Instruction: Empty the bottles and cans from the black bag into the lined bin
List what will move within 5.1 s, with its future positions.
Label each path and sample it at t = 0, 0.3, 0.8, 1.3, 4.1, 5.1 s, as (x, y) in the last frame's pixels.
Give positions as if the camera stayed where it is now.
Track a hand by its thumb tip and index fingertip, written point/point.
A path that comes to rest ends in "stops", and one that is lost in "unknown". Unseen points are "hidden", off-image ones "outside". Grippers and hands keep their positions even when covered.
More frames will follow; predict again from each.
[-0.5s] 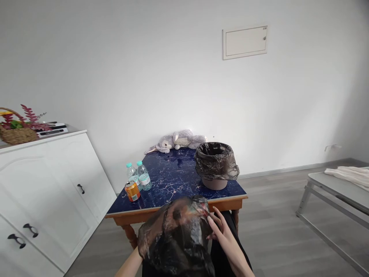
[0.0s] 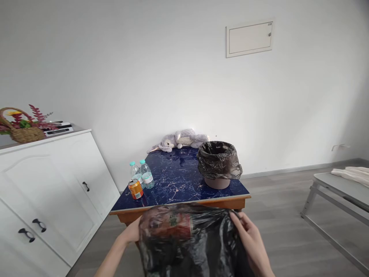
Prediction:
black plastic bag: (193, 242) (223, 238) (230, 239) (240, 240) (173, 252) (198, 247)
orange soda can: hidden (144, 203) (148, 189) (148, 189) (144, 189) (144, 189)
right hand: (231, 215)/(233, 224) (262, 213)/(261, 215) (258, 213)/(258, 214) (253, 211)/(253, 210) (216, 228)/(213, 210) (223, 219)/(217, 214)

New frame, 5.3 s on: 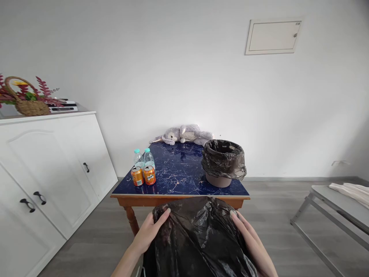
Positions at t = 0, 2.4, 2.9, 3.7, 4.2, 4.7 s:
black plastic bag: (199, 239) (211, 231) (200, 229) (197, 239) (194, 220) (184, 185)
right hand: (232, 212)/(226, 208) (247, 200)/(243, 200) (245, 202)/(236, 197) (234, 205)/(225, 200) (228, 203)/(221, 194) (210, 177)/(213, 170)

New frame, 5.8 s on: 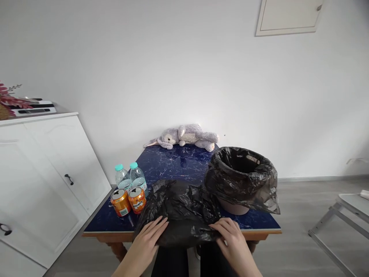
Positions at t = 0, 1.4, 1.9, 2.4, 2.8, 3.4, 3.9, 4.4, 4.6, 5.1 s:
black plastic bag: (180, 213) (193, 204) (187, 207) (185, 213) (200, 206) (213, 214) (211, 212) (191, 210) (185, 206) (187, 210)
left hand: (153, 244)/(171, 223) (193, 211)/(195, 195) (173, 220)/(175, 200) (154, 235)/(169, 233) (191, 221)/(190, 224) (201, 222)/(208, 204) (201, 220)/(209, 207) (182, 231)/(184, 205) (172, 218)/(179, 214) (184, 236)/(189, 211)
right hand: (222, 237)/(208, 227) (188, 217)/(192, 201) (193, 217)/(196, 201) (198, 220)/(195, 204) (175, 240)/(175, 219) unknown

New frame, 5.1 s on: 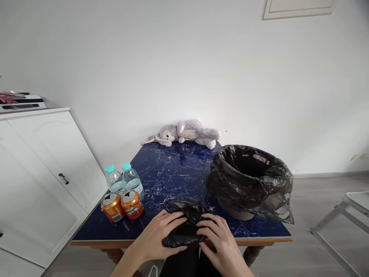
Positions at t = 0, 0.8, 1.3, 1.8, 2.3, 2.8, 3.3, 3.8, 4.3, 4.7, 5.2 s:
black plastic bag: (186, 221) (188, 217) (193, 214) (197, 212) (186, 197) (191, 181) (199, 171) (223, 168) stops
small bin with black liner: (250, 182) (250, 182) (250, 182) (250, 182) (250, 182) (250, 182) (250, 182) (250, 182) (250, 184) (222, 180) (186, 179)
left hand: (183, 248)/(189, 219) (180, 209)/(183, 205) (194, 224)/(201, 206) (188, 223)/(196, 208) (170, 210)/(172, 196) (170, 211)/(172, 201) (170, 211)/(171, 204) stops
right hand: (202, 239)/(197, 234) (201, 205)/(203, 214) (202, 209)/(200, 203) (179, 237)/(186, 212) (183, 208)/(183, 195) (173, 196)/(177, 185) (187, 182)/(192, 175) (197, 211)/(193, 198) (247, 215)/(255, 199) (220, 212)/(229, 193) (208, 213)/(205, 204)

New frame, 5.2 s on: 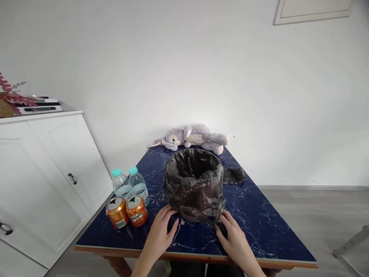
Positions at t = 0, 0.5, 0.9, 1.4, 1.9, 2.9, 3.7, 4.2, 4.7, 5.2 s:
clear plastic bottle with teal cap: (138, 185) (138, 185) (138, 185) (138, 185) (140, 187) (167, 139) (187, 172) (185, 175) stops
clear plastic bottle with teal cap: (122, 186) (122, 186) (122, 186) (122, 186) (122, 186) (122, 186) (122, 186) (122, 186) (124, 187) (150, 145)
left hand: (177, 220)/(179, 214) (177, 219)/(179, 213) (177, 219)/(179, 214) (178, 221)/(181, 214) (141, 180)/(142, 170) (163, 138)/(153, 119) (183, 164)/(186, 160) (168, 156)/(167, 151) (124, 174)/(124, 168) (139, 158)/(137, 150)

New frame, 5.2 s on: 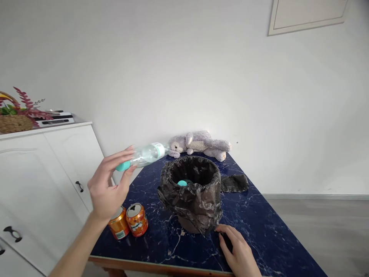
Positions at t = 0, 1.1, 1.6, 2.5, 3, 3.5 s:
orange soda can: (137, 219) (137, 219) (137, 219) (137, 219) (140, 218) (168, 162)
orange soda can: (118, 224) (118, 224) (118, 223) (197, 178) stops
left hand: (136, 167)/(134, 160) (137, 194)/(134, 180) (120, 224)/(119, 207) (174, 178)/(169, 157) (142, 214)/(141, 199) (172, 170)/(165, 146)

